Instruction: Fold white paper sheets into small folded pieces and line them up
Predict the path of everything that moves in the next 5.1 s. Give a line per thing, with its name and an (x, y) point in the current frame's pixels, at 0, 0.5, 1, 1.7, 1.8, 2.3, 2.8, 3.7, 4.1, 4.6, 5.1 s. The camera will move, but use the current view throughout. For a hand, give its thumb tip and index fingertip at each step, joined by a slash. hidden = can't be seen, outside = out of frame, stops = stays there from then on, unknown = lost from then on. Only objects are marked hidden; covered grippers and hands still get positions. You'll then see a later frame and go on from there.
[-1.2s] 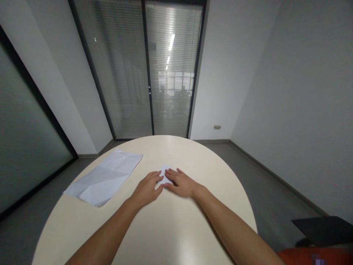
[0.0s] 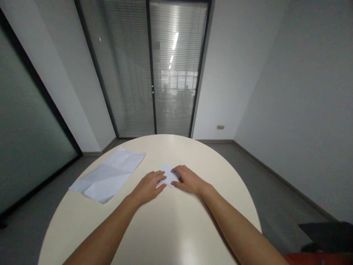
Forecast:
left hand: (164, 185)/(167, 178) (166, 185)/(169, 183) (166, 184)/(170, 183) (164, 178)/(165, 180) (163, 177)/(165, 179) (161, 175)/(162, 174) (160, 176)/(160, 176) (163, 179)/(167, 177) (164, 181)/(168, 175) (165, 183)/(170, 175) (163, 180)/(166, 174)
right hand: (173, 184)/(171, 172) (173, 193)/(172, 181) (172, 186)/(171, 182) (176, 177)/(175, 178) (176, 177)/(175, 178) (176, 174)/(172, 173) (176, 174)/(172, 170) (164, 189)/(166, 171) (165, 188)/(169, 169) (167, 189)/(168, 170) (172, 184)/(171, 169)

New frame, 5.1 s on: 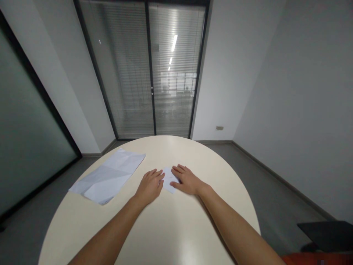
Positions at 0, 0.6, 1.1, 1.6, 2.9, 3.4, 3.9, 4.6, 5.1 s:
left hand: (162, 180)/(166, 175) (164, 183)/(166, 175) (163, 182)/(166, 176) (164, 187)/(166, 178) (159, 174)/(162, 174) (158, 177)/(163, 176) (163, 177)/(165, 175) (163, 177)/(166, 179) (163, 182)/(167, 183)
right hand: (171, 184)/(170, 170) (178, 174)/(177, 172) (184, 177)/(175, 172) (182, 171)/(180, 172) (182, 169)/(180, 170) (183, 168)/(180, 170) (181, 171)/(180, 169) (177, 177)/(173, 177) (165, 191)/(165, 173)

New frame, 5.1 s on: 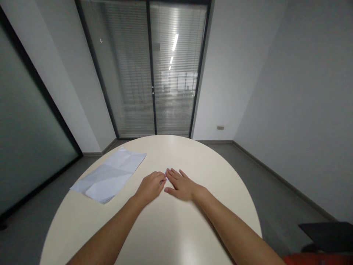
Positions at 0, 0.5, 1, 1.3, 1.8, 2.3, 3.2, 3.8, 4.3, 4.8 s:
left hand: (164, 181)/(167, 182) (164, 180)/(167, 181) (165, 181)/(168, 181) (164, 179)/(163, 177) (161, 174)/(161, 169) (164, 175)/(168, 171) (167, 183)/(166, 180) (166, 182)/(167, 180) (171, 185)/(168, 180) (170, 186)/(168, 178)
right hand: (166, 190)/(165, 173) (168, 187)/(167, 170) (170, 180)/(167, 175) (171, 178)/(169, 174) (173, 172)/(168, 169) (177, 172)/(168, 169) (171, 185)/(168, 174) (170, 182)/(167, 173) (169, 180)/(166, 173) (168, 176)/(169, 168)

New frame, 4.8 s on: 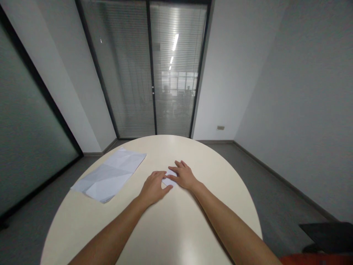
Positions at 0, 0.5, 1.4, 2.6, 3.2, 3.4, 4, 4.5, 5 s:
small folded white paper: (168, 178) (170, 177) (168, 178) (170, 180) (169, 179) (169, 175) (169, 170) (173, 173) (169, 174)
left hand: (170, 185)/(168, 178) (170, 185)/(169, 176) (165, 173)/(167, 171) (168, 171)/(170, 175) (164, 168)/(165, 172) (161, 166)/(162, 168) (152, 167)/(151, 165) (164, 178)/(169, 171) (169, 184)/(170, 172)
right hand: (168, 176)/(169, 167) (175, 167)/(174, 167) (170, 172)/(170, 171) (170, 170)/(169, 171) (173, 166)/(171, 169) (177, 163)/(175, 164) (186, 163)/(186, 161) (186, 170)/(183, 168) (170, 174)/(167, 167)

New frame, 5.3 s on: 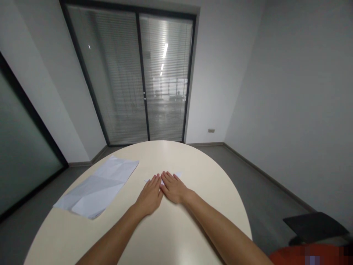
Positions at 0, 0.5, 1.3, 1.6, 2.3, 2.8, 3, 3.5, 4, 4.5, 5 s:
small folded white paper: (162, 180) (163, 172) (169, 175) (170, 175) (169, 176) (170, 177) (168, 177) stops
left hand: (161, 190)/(162, 178) (163, 180)/(165, 169) (168, 184)/(170, 175) (168, 183)/(169, 175) (167, 183)/(166, 176) (168, 183)/(168, 176) (166, 182)/(167, 177) (162, 182)/(161, 181) (161, 181)/(158, 182) (158, 181)/(158, 177) (161, 181)/(162, 175)
right hand: (160, 184)/(161, 175) (164, 174)/(165, 167) (171, 176)/(167, 170) (175, 174)/(176, 166) (171, 178)/(173, 169) (173, 179)/(171, 170) (171, 181)/(169, 172) (175, 179)/(176, 169) (172, 181)/(167, 174) (174, 178)/(174, 170) (174, 182)/(171, 174)

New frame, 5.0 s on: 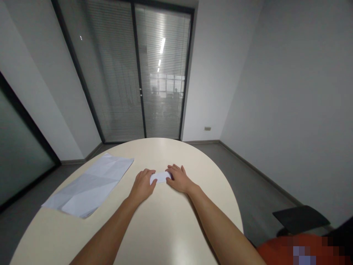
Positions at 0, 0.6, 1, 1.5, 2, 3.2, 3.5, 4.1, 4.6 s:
small folded white paper: (161, 177) (161, 178) (161, 177) (160, 179) (162, 175) (162, 169) (158, 172) (157, 171) (172, 165)
left hand: (155, 179)/(156, 173) (156, 179)/(156, 173) (156, 178)/(159, 178) (158, 184)/(160, 173) (156, 179)/(158, 174) (157, 172)/(157, 165) (152, 174)/(154, 172) stops
right hand: (168, 179)/(165, 171) (166, 179)/(164, 170) (166, 177)/(163, 177) (161, 186)/(159, 173) (168, 178)/(163, 173) (163, 169)/(167, 159) (160, 184)/(159, 168) (161, 187)/(158, 174) (169, 176)/(174, 166)

